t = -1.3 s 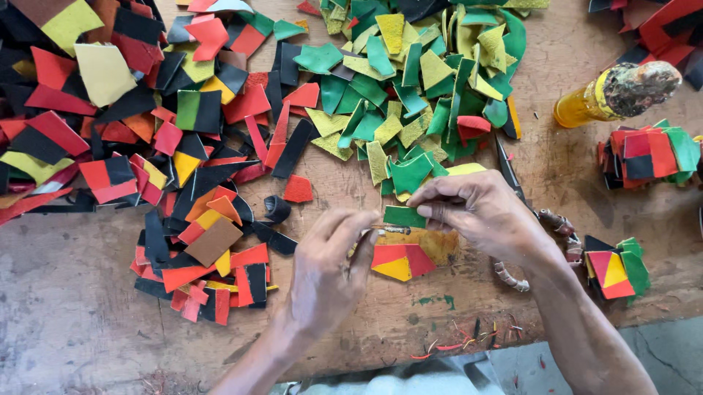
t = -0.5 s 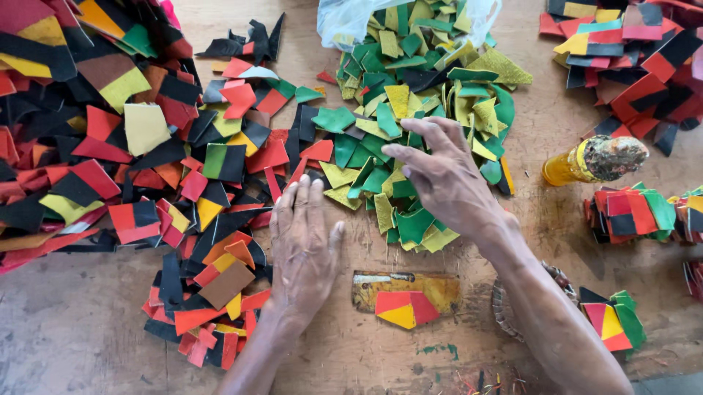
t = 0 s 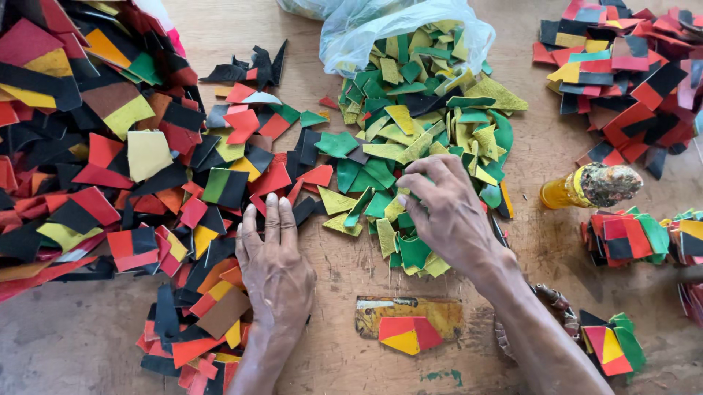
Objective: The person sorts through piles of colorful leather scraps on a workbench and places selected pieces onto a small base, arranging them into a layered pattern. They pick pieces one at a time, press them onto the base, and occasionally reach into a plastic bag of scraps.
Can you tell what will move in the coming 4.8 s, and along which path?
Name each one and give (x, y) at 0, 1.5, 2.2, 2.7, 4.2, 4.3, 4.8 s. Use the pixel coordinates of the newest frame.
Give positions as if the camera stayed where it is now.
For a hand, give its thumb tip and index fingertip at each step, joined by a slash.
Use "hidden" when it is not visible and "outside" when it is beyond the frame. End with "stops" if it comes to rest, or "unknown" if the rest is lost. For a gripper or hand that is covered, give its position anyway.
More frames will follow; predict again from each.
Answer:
small green tapered leather scrap: hidden (408, 192) (424, 283) (412, 306) (424, 240) stops
large yellow leather scrap: hidden hidden hidden hidden (451, 139) (451, 139) (431, 117)
left hand: (288, 250)/(279, 200) (336, 250)/(342, 221) (351, 281)/(358, 252) outside/(421, 352) (412, 266)/(405, 221) (413, 266)/(405, 220) (415, 263)/(399, 215)
right hand: (401, 199)/(401, 182) (428, 194)/(422, 183) (443, 270)/(435, 262) (428, 291)/(421, 278) (463, 201)/(452, 188) (471, 170)/(479, 143) (452, 128)/(465, 100)

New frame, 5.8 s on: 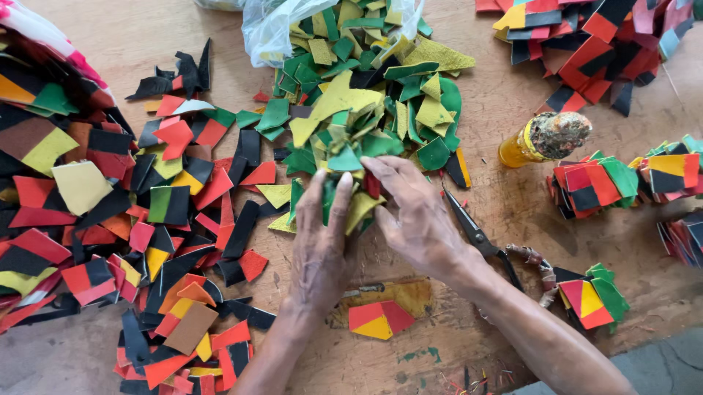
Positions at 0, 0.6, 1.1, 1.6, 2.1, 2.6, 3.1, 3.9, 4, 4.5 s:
handful of green and yellow scraps: (354, 181) (329, 133) (341, 112) (339, 118) (339, 118) (339, 118) (339, 118) hidden hidden hidden
narrow green leather strip: hidden hidden hidden (376, 212) (369, 212) (381, 245) (376, 241) (401, 231) stops
left hand: (353, 226)/(348, 175) (314, 155)/(311, 130) (328, 148)/(326, 110) (354, 235)/(350, 202) (360, 234)/(350, 211) (367, 250)/(357, 241) (331, 222)/(313, 185) (374, 229)/(373, 200) (371, 235)/(372, 206) (366, 249)/(376, 223)
right hand: (377, 209)/(366, 157) (402, 158)/(394, 142) (374, 221)/(371, 193) (386, 225)/(393, 202) (427, 184)/(430, 172) (394, 249)/(391, 238) (397, 244)/(396, 234) (414, 222)/(415, 211) (425, 198)/(437, 195) (455, 142)/(454, 142)

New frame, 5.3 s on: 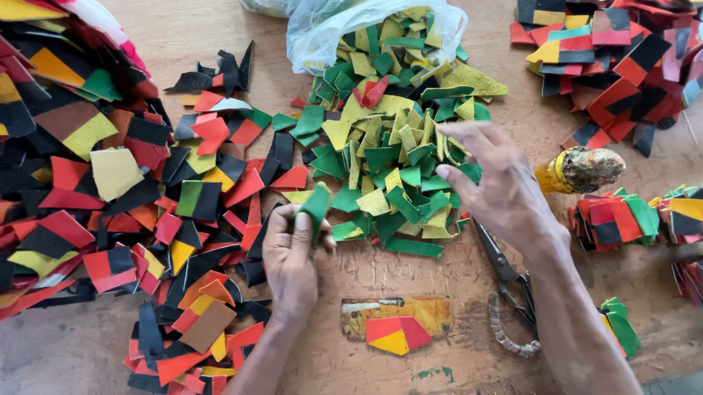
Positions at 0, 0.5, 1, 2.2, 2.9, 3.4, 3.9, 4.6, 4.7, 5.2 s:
long green trapezoid leather scrap: (315, 208) (307, 205) (310, 204) (327, 206) (347, 215) (348, 216) (351, 215) (389, 260) (387, 277) (375, 276)
green wedge-shaped leather scrap: hidden hidden hidden (407, 220) (393, 306) (391, 312) (388, 309) hidden hidden hidden
left hand: (302, 214)/(309, 212) (295, 214)/(306, 212) (301, 214)/(314, 211) (319, 218)/(323, 208) (331, 226)/(334, 210) (331, 226)/(334, 210) (331, 233)/(331, 208) (365, 276)/(372, 254) (374, 280)/(383, 264) (362, 275)/(363, 246)
right hand: (441, 175)/(443, 128) (393, 153)/(382, 110) (406, 161)/(382, 140) (423, 216)/(411, 196) (408, 296)/(391, 273) (406, 300)/(386, 277) (406, 311)/(387, 288) (421, 267)/(416, 240) (416, 273)/(404, 258) (411, 280)/(403, 266)

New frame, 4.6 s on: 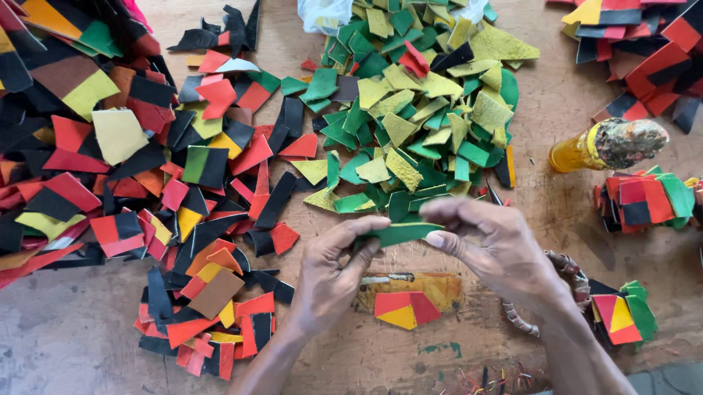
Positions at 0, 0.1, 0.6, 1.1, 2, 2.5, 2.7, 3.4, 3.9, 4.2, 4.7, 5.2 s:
long green trapezoid leather scrap: (401, 233) (397, 250) (384, 249) (400, 278) (395, 260) (401, 207) (401, 205) (400, 205) (398, 217) stops
large curved green leather scrap: hidden hidden hidden hidden hidden hidden hidden (395, 144) (385, 186) (382, 180) (389, 185) (383, 179)
left hand: (374, 249)/(382, 226) (383, 253)/(394, 237) (371, 248)/(373, 217) (405, 365)/(416, 319) (366, 282)/(345, 243) (383, 210)/(390, 197) (384, 215)/(390, 200) (376, 211)/(384, 185) (379, 209)/(385, 198) (374, 200)/(384, 195) stops
right hand: (433, 242)/(429, 214) (426, 248)/(415, 232) (422, 254)/(414, 240) (438, 279)/(432, 268) (428, 259)/(417, 249) (456, 163)/(460, 126) (437, 85)/(439, 49) (439, 166)/(424, 150) (416, 204)/(415, 197) (391, 79)/(385, 64) (421, 100)/(420, 90) (342, 88)/(337, 66)

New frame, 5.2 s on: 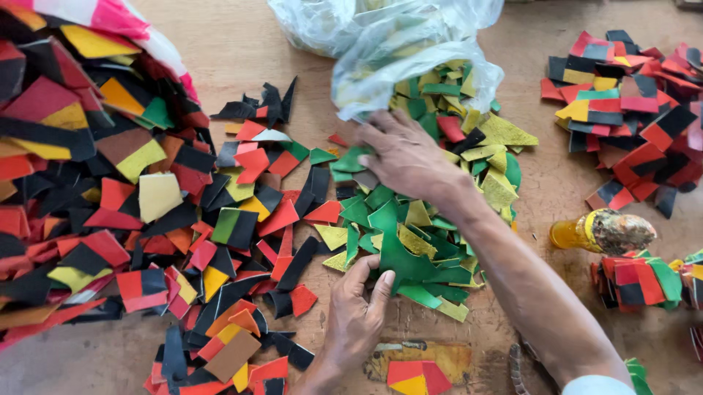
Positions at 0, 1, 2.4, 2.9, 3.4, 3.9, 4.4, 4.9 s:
large curved green leather scrap: (398, 250) (386, 253) (369, 256) (377, 264) (367, 258) (370, 261) (371, 260) (397, 288)
left hand: (393, 272)/(397, 261) (385, 276)/(387, 268) (367, 277)/(369, 269) (371, 280)/(375, 273) (362, 277)/(367, 267) (365, 279)/(369, 267) (367, 284)/(376, 270) (382, 305)/(391, 302)
right hand: (363, 163)/(359, 144) (455, 233)/(458, 165) (494, 240)/(487, 202) (451, 273)/(461, 242) (444, 245)/(453, 210) (472, 202)/(479, 174) (474, 243)/(481, 236) (456, 245)/(454, 227)

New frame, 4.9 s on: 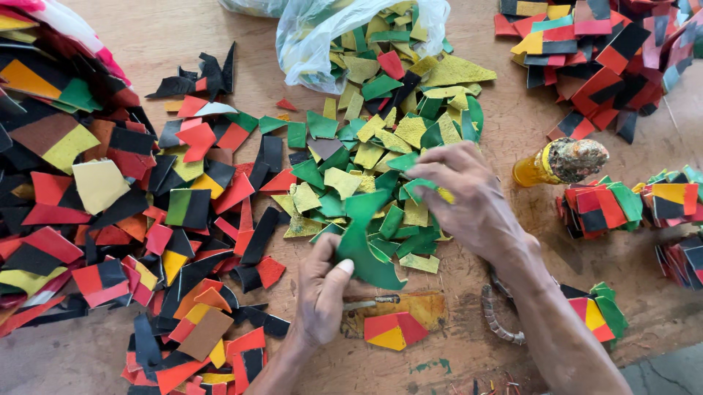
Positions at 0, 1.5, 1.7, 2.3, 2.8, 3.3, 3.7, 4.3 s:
large curved green leather scrap: (361, 244) (380, 252) (366, 227) (367, 224) (374, 237) (364, 233) (359, 233) (349, 238)
bunch of green scraps with jagged yellow piece: hidden hidden hidden hidden hidden (467, 135) (425, 123) (389, 189)
left hand: (348, 262)/(357, 259) (359, 263)/(368, 264) (356, 245)/(365, 230) (359, 241)/(360, 211) (369, 255)/(370, 221) (356, 234)/(357, 220) (356, 235)/(356, 215) (340, 239)/(336, 221)
right hand: (415, 193)/(409, 175) (434, 150)/(426, 133) (448, 180)/(445, 152) (429, 265)/(425, 240) (405, 281)/(400, 253) (452, 154)/(502, 111) (414, 147)/(425, 110) (416, 269)/(436, 192)

